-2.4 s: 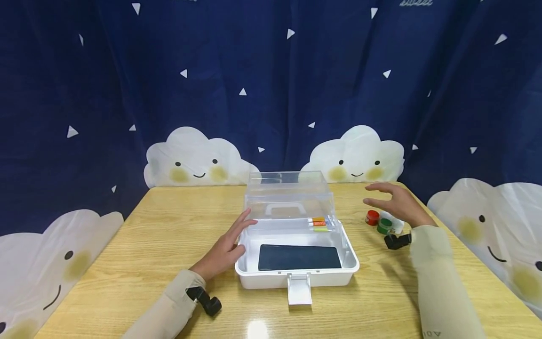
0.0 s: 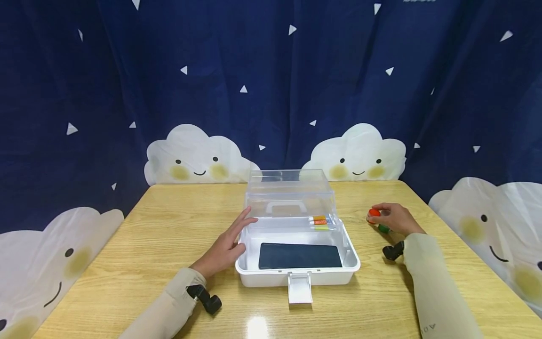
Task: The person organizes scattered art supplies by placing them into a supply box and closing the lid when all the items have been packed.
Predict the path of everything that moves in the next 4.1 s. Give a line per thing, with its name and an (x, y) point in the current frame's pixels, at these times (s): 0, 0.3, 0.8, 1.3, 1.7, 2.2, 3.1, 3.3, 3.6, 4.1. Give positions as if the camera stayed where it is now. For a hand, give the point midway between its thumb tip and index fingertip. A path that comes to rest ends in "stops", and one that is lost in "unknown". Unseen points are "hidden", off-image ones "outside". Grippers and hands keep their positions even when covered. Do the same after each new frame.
small paint pot with red lid: (373, 216) (373, 216) (374, 215) (374, 214) (372, 201) (367, 191) (349, 185) (346, 183) (341, 180) (337, 181)
right hand: (372, 212) (372, 213) (372, 213) (372, 211) (372, 199) (366, 188) (349, 184) (345, 182) (341, 180) (337, 180)

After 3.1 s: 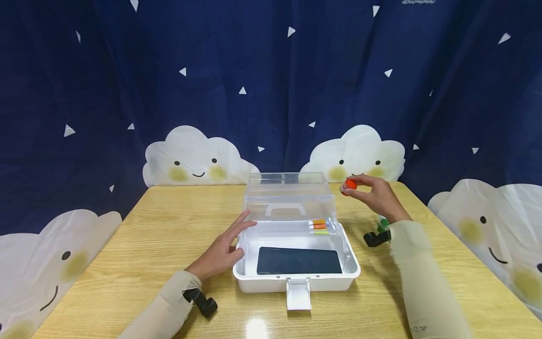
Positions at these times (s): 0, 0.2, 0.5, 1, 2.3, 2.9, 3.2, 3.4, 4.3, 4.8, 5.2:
small paint pot with red lid: (349, 186) (345, 184) (341, 181) (336, 183) (326, 190) stops
right hand: (348, 185) (345, 184) (340, 182) (336, 182) (324, 189) (323, 190) (322, 190) (322, 191) (348, 187) (360, 189) (365, 193)

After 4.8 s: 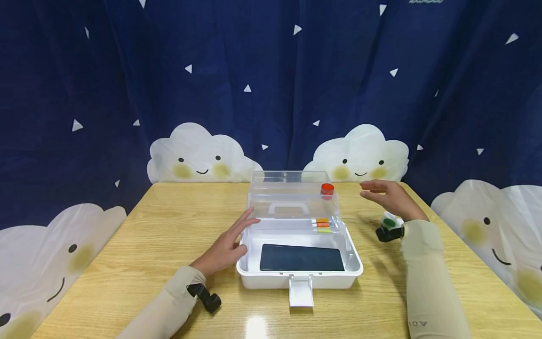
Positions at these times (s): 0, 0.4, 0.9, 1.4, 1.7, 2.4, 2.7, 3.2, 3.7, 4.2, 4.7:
right hand: (363, 189) (369, 192) (380, 198) (383, 205) (385, 207) (385, 210) (386, 213) (386, 216) (386, 214) (386, 218) (387, 212)

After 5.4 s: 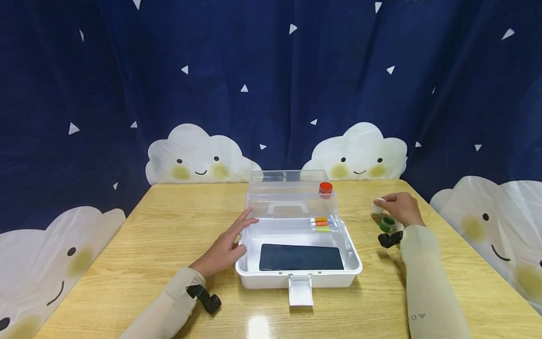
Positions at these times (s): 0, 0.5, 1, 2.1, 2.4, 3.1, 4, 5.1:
small paint pot with white lid: (379, 205) (372, 199) (364, 186) (341, 177) (337, 175) (322, 174) (314, 181) (312, 186)
right hand: (380, 202) (373, 194) (365, 182) (341, 174) (336, 173) (322, 170) (311, 179) (310, 183)

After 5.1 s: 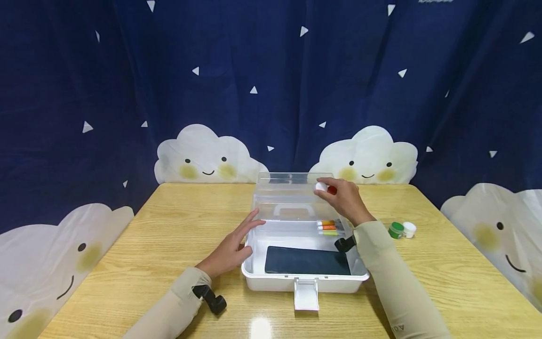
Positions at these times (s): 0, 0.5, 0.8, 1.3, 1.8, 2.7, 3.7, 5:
right hand: (318, 186) (318, 186) (318, 185) (318, 186) (319, 186) (321, 187) (338, 185) (369, 191)

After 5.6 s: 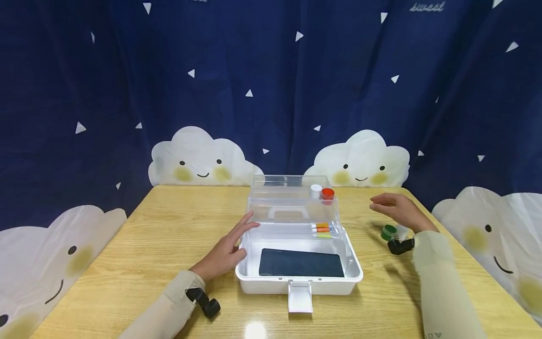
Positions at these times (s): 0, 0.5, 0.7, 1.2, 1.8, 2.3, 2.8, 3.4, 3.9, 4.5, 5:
small paint pot with green lid: (389, 232) (389, 232) (389, 232) (389, 232) (388, 231) (388, 232) (385, 230) (382, 228) (375, 227) (371, 223) (366, 215)
right hand: (373, 202) (381, 207) (382, 210) (385, 218) (384, 226) (384, 230) (381, 229) (379, 226) (373, 224) (368, 221) (363, 214)

